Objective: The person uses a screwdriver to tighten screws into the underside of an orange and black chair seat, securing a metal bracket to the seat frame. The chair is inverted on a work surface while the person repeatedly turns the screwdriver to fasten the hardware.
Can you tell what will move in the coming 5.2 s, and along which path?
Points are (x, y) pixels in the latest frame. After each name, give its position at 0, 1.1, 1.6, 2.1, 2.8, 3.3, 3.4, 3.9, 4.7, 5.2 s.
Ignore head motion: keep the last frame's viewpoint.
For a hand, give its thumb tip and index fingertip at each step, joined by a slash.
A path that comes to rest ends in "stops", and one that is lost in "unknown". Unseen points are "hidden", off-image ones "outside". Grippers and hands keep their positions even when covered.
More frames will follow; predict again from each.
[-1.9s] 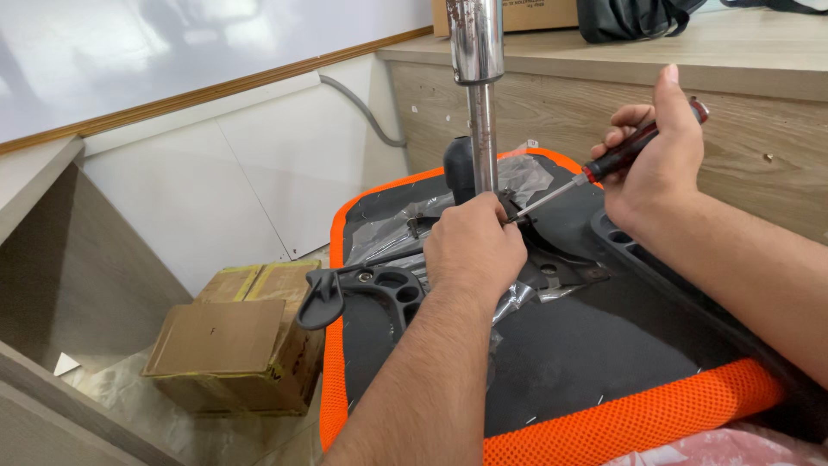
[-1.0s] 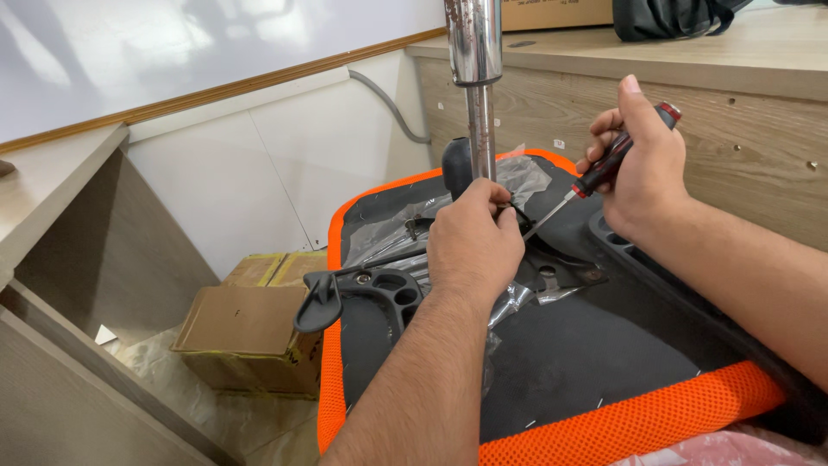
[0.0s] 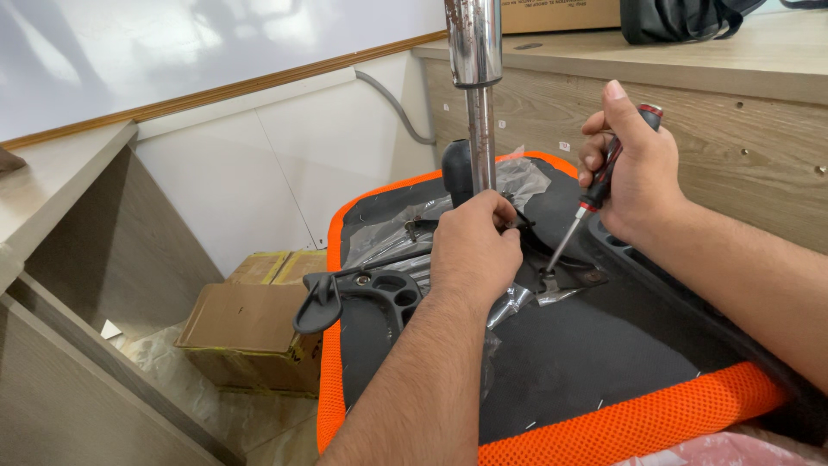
red and black screwdriver: (599, 188) (595, 196) (602, 193) (603, 193) (623, 177) (615, 179) (612, 183) (613, 185) (613, 193) (589, 186)
left hand: (514, 233)/(512, 218) (543, 262)/(527, 247) (538, 256)/(533, 239) (537, 245)/(529, 234) (565, 258)/(555, 244) (550, 258)/(547, 244) (545, 256)/(542, 242) (526, 253)/(531, 237) (566, 251)/(560, 232) (585, 270)/(584, 255)
right hand: (615, 86)/(597, 125) (618, 94)/(592, 114) (638, 84)/(610, 104) (630, 90)/(609, 106) (667, 76)/(651, 85) (637, 77)/(620, 91) (629, 80)/(614, 94) (648, 75)/(603, 101) (616, 74)/(618, 121) (588, 73)/(564, 114)

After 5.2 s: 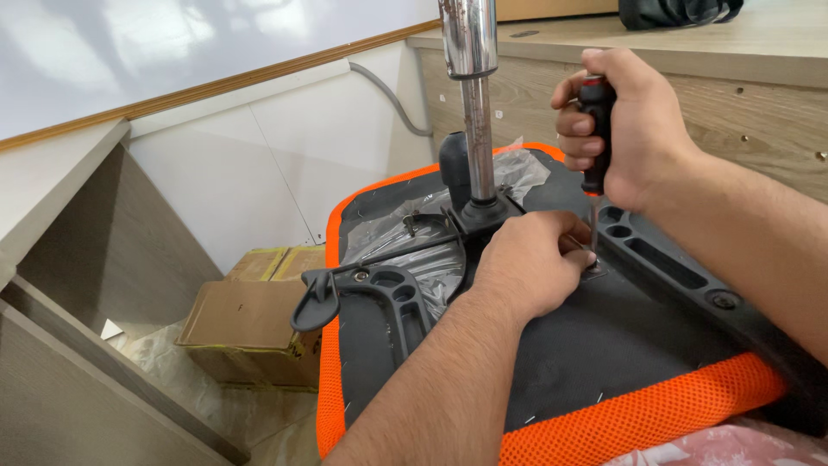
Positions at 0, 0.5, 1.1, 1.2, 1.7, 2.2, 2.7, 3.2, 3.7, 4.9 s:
red and black screwdriver: (594, 175) (581, 181) (583, 171) (581, 170) (571, 169) (571, 134) (575, 163) (567, 171) (562, 174) (559, 181)
orange and black office chair: (542, 298) (539, 295) (540, 293) (540, 293) (538, 297) (538, 297) (536, 297) (533, 298) (525, 299) (520, 304)
small metal screw: (594, 268) (592, 264) (589, 260) (588, 259) (580, 260) (576, 259) (577, 259) (578, 263) (572, 265) (571, 271)
left hand: (589, 261)/(589, 246) (591, 261)/(585, 247) (586, 254)/(579, 244) (587, 251)/(581, 241) (584, 233)/(572, 227) (585, 234)/(573, 224) (583, 239)/(569, 232) (585, 249)/(567, 241) (576, 252)/(561, 245) (574, 260)/(560, 252)
right hand: (592, 57)/(567, 101) (560, 80)/(541, 124) (601, 42)/(566, 87) (587, 51)/(566, 90) (561, 72)/(563, 82) (527, 121)/(543, 121) (530, 119)/(541, 121) (569, 87)/(546, 111) (578, 82)/(540, 117) (567, 99)/(540, 124)

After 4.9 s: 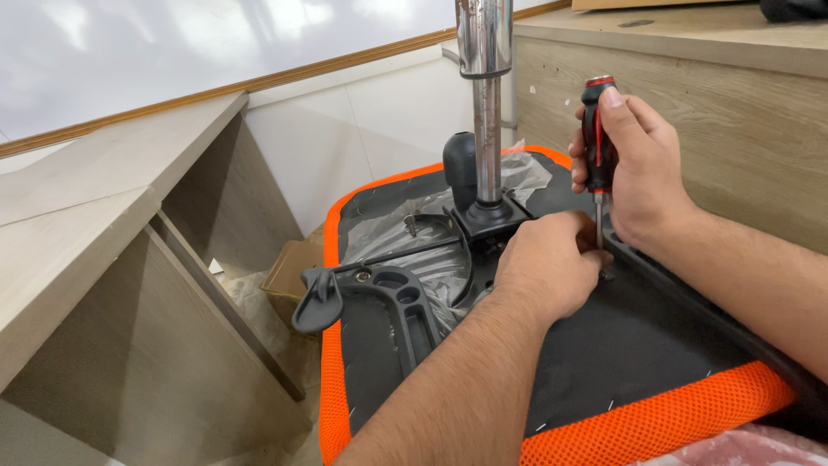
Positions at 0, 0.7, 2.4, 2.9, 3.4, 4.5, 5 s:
red and black screwdriver: (599, 177) (592, 175) (581, 168) (577, 170) (580, 174) (589, 171) (600, 167)
right hand: (614, 92)/(584, 118) (724, 123)/(726, 123) unknown

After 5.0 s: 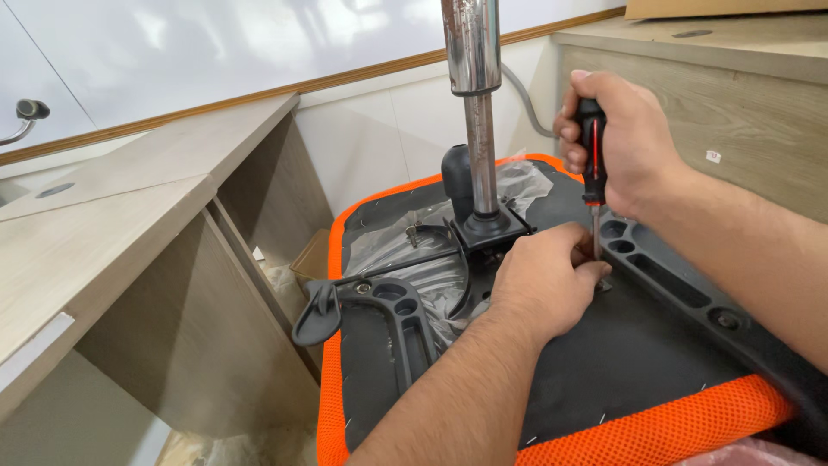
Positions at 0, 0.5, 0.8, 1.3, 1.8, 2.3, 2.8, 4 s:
red and black screwdriver: (594, 185) (576, 194) (578, 190) stops
left hand: (608, 270)/(593, 260) (606, 274)/(586, 266) (606, 272)/(586, 263) (606, 281)/(590, 264) (607, 285)/(590, 263) (606, 285)/(589, 264) (606, 287)/(589, 264) (604, 266)/(586, 257)
right hand: (582, 74)/(573, 110) (563, 72)/(536, 117) (583, 102)/(542, 142) (594, 98)/(563, 122) (589, 102)/(581, 111) (599, 100)/(569, 106) (597, 99)/(576, 110) (570, 120)/(575, 118)

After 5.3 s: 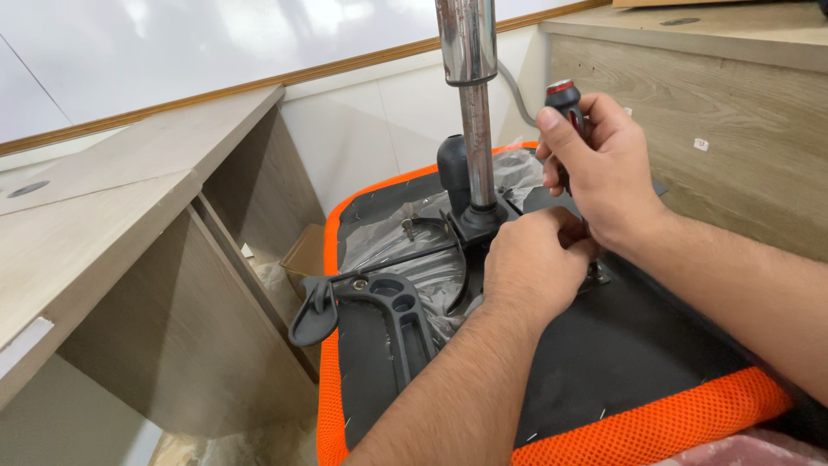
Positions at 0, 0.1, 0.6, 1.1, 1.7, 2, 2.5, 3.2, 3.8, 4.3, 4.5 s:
left hand: (598, 245)/(583, 240) (603, 242)/(591, 236) (595, 239)/(592, 234) (589, 238)/(591, 234) (593, 240)/(587, 233) (598, 242)/(588, 234) (601, 257)/(582, 247) (604, 270)/(583, 251) stops
right hand: (558, 109)/(554, 122) (580, 94)/(558, 121) (586, 88)/(565, 115) (591, 89)/(565, 115) (594, 91)/(571, 115) (583, 96)/(572, 114) (585, 89)/(572, 114) (607, 84)/(559, 118) (562, 104)/(559, 116) (562, 105)/(568, 105) (593, 95)/(553, 118)

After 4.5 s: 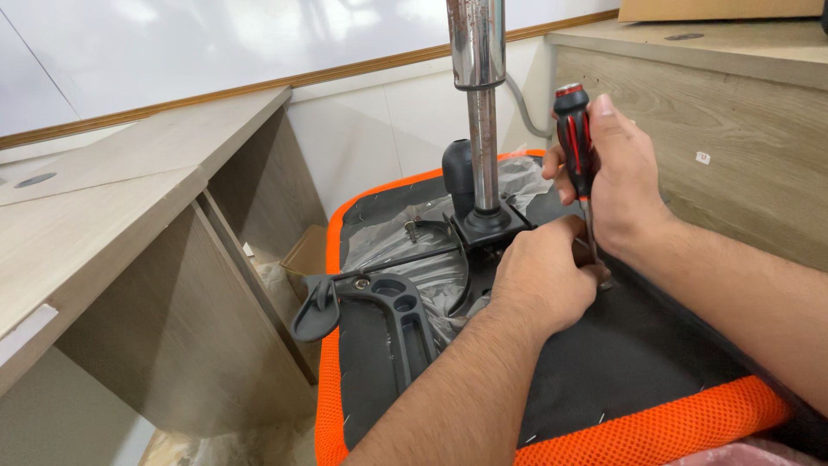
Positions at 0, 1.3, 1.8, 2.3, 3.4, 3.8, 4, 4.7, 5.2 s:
red and black screwdriver: (582, 181) (581, 178) (574, 179) (629, 138) (535, 148) (540, 152) (548, 149) (530, 153) (542, 153)
left hand: (605, 276)/(589, 251) (599, 262)/(588, 247) (567, 233)/(556, 210) (525, 233)/(530, 193) (534, 242)/(459, 182) (536, 243)/(458, 185) (535, 242)/(459, 185) (537, 243)/(460, 188) (542, 242)/(459, 192)
right hand: (602, 102)/(562, 124) (568, 116)/(576, 113) (555, 121)/(558, 128) (703, 71)/(677, 91) (596, 95)/(583, 109) (597, 92)/(586, 105) (607, 89)/(595, 101) (590, 99)/(580, 102) (598, 91)/(584, 103)

